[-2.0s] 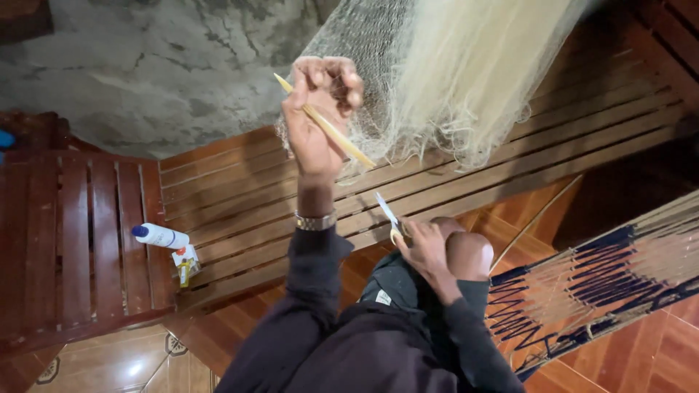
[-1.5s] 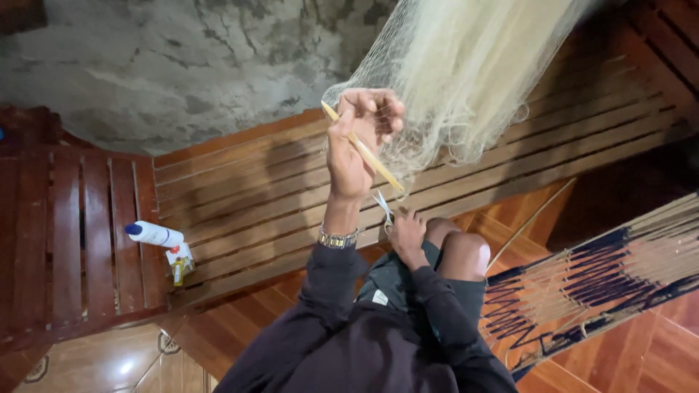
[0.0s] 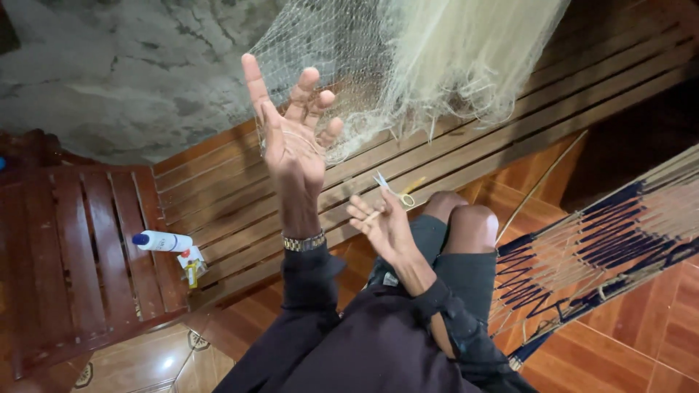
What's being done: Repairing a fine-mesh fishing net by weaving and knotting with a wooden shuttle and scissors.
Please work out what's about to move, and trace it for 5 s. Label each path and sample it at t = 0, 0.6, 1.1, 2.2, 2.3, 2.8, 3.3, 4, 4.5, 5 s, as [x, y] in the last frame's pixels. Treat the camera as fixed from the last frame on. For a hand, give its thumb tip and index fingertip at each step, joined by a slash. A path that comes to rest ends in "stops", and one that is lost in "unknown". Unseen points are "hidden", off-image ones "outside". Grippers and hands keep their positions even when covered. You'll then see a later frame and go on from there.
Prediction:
wooden netting shuttle: [389, 204] [455, 172] [455, 191] [450, 208] [448, 217] [461, 240] [461, 254] [454, 262] [461, 278] [505, 292]
white fine-mesh fishing net: [431, 66] [428, 74] [413, 88] [396, 95] [386, 98] [373, 120] [342, 146] [341, 162] [351, 177] [387, 194]
left hand: [263, 102]/[246, 65] [350, 125]/[352, 87] [391, 124]/[426, 115] [296, 136]/[323, 87] [246, 136]/[256, 84] [226, 147]/[226, 118] [231, 166]/[234, 140] [242, 179]/[267, 180] [264, 194]/[267, 177] [305, 203]/[285, 167]
right hand: [382, 189]/[381, 211] [446, 161]/[442, 173] [443, 172]/[437, 190] [424, 184]/[425, 189] [423, 190]/[422, 198] [435, 211]/[434, 223] [433, 220]/[435, 245] [427, 229]/[429, 252] [435, 241]/[437, 266] [474, 250]/[474, 237]

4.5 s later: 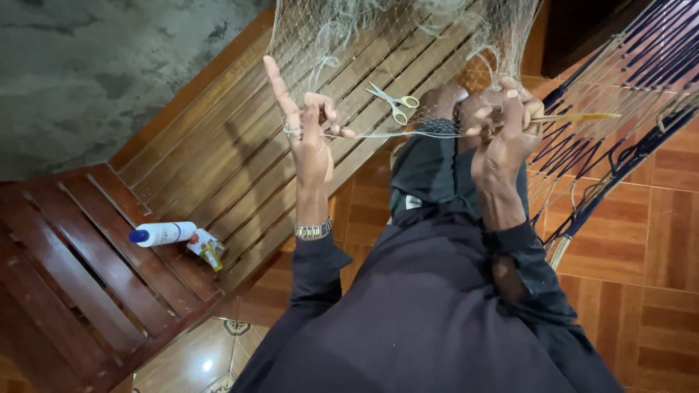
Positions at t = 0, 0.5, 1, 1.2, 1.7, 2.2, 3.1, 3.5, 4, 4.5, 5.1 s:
wooden netting shuttle: [555, 118] [598, 121] [613, 128] [609, 132] [599, 134] [597, 131] [583, 131] [579, 128] [581, 132] [582, 137] [577, 132]
white fine-mesh fishing net: [404, 38] [442, 56] [456, 67] [462, 74] [472, 81] [450, 79] [445, 83] [447, 79] [454, 48] [452, 34] [441, 20]
left hand: [306, 95]/[298, 75] [353, 96]/[309, 65] [364, 96]/[326, 66] [368, 99]/[334, 66] [394, 119]/[406, 110] [377, 104]/[381, 107] [401, 107]/[395, 116] [398, 109]/[400, 111] [393, 111]/[391, 117] [379, 102]/[381, 126] [361, 140]/[369, 124]
right hand: [512, 91]/[519, 119] [551, 90]/[541, 81] [571, 102]/[560, 84] [562, 104]/[557, 123] [556, 109]/[548, 126] [552, 109]/[547, 122] [537, 102]/[526, 101] [535, 107]/[531, 123] [537, 104]/[535, 124] [536, 112]/[537, 128] [520, 113]/[526, 137]

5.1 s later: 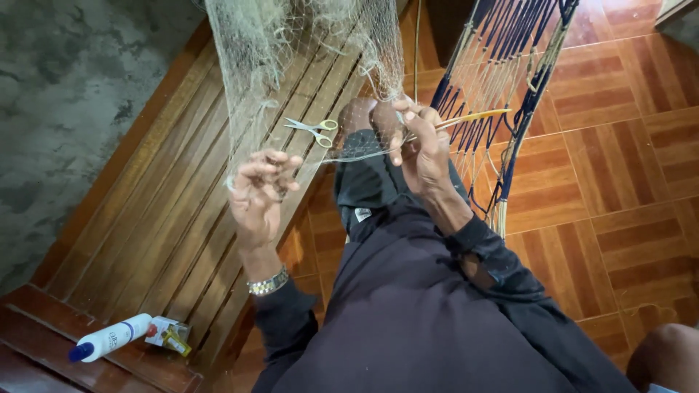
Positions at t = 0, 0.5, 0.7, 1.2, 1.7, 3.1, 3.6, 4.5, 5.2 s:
wooden netting shuttle: [459, 120] [458, 121] [458, 121] [438, 126] [432, 129] [373, 146] [366, 149] [330, 156] [350, 143]
white fine-mesh fishing net: [304, 60] [297, 67] [291, 70] [292, 79] [287, 87] [268, 122] [257, 128] [254, 134] [252, 123]
left hand: [270, 187]/[274, 169] [279, 213]/[273, 181] [265, 199]/[256, 183] [222, 166]/[259, 128] [208, 180]/[297, 113] [218, 176]/[303, 176] [199, 175]/[283, 179] [203, 189]/[288, 184] [189, 196]/[281, 184]
right hand: [408, 117]/[421, 136] [404, 117]/[417, 137] [402, 119]/[412, 133] [385, 124]/[399, 143] [380, 128]/[396, 145] [381, 155]/[369, 150] [375, 153]/[366, 152] [345, 160]/[337, 153] [364, 146]/[350, 139]

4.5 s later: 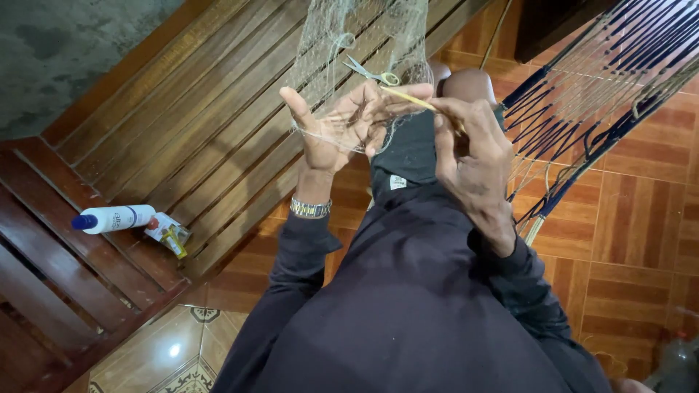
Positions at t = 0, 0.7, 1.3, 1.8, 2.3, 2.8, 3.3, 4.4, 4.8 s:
wooden netting shuttle: [426, 105] [453, 99] [445, 80] [448, 74] [443, 74] [425, 85] [420, 81] [392, 18] [413, 5]
white fine-mesh fishing net: [360, 49] [362, 35] [366, 26] [371, 22] [368, 22] [390, 3] outside outside outside
left hand: [285, 92]/[371, 120] [267, 94]/[365, 118] [282, 90]/[371, 124] [280, 88]/[370, 120] [278, 90]/[367, 121] [300, 72]/[380, 118] [343, 93]/[366, 100] [371, 25]/[388, 60] [392, 22]/[404, 40]
right hand: [440, 116]/[437, 104] [467, 107]/[456, 94] [459, 88]/[458, 74] [463, 80]/[464, 68] [462, 74]/[455, 64] [446, 84]/[444, 69] [441, 84]/[436, 67] [501, 35]/[488, 41] [428, 36]/[435, 5]

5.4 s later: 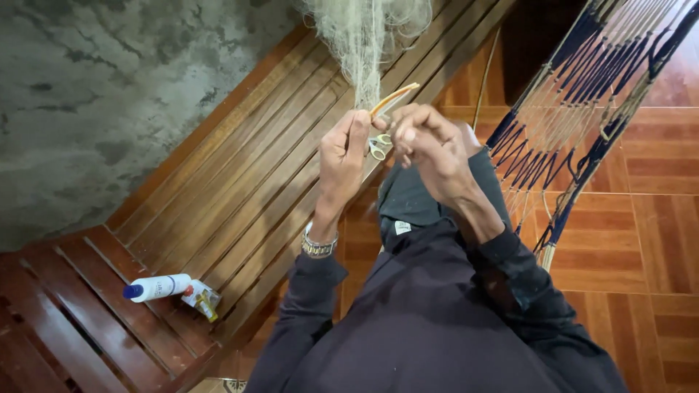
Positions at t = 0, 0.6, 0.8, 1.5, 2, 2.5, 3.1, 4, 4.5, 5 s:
wooden netting shuttle: [379, 108] [382, 120] [378, 148] [363, 161] [349, 160] [354, 144] [342, 144] [340, 153] [347, 150] [348, 152]
white fine-mesh fishing net: [366, 38] [371, 13] [369, 8] [370, 1] outside outside [366, 39] stops
left hand: [363, 117]/[383, 134] [375, 130]/[397, 139] [373, 150]/[388, 158] [361, 166]/[375, 163] [370, 154]/[373, 151] [386, 129]/[391, 128] [369, 125]/[369, 136] [367, 132]/[370, 139] [373, 130]/[379, 133] [372, 134]/[375, 139]
right hand: [406, 133]/[401, 138] [398, 146]/[394, 151] [404, 145]/[405, 153] [388, 144]/[393, 150] [385, 141]/[388, 147] [394, 169]/[406, 169] [422, 171]/[424, 174] [372, 155]/[389, 118] [410, 134]/[411, 130] [370, 149]/[369, 145]

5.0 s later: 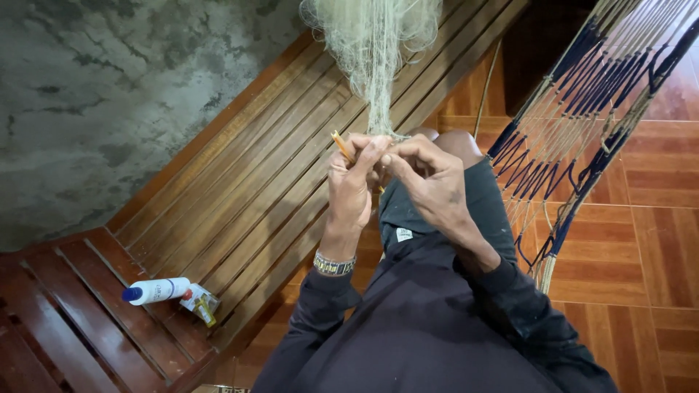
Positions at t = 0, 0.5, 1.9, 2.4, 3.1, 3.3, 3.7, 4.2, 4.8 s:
wooden netting shuttle: [353, 159] [361, 156] [382, 184] [367, 186] [372, 182] [380, 186] [383, 174] [380, 165] [387, 171]
left hand: [377, 142]/[379, 147] [384, 137]/[391, 138] [376, 189]/[393, 182] [371, 179]/[373, 174] [379, 222]/[376, 169] [373, 197]/[380, 178] [374, 175]/[402, 171] [378, 171]/[383, 159] [380, 177]/[401, 174]
right hand: [375, 157]/[374, 153] [416, 150]/[412, 149] [423, 123]/[421, 133] [421, 123]/[420, 131] [431, 125]/[431, 130] [431, 129]/[429, 135] [420, 128]/[418, 137] [414, 126]/[414, 135] [413, 122]/[414, 130]

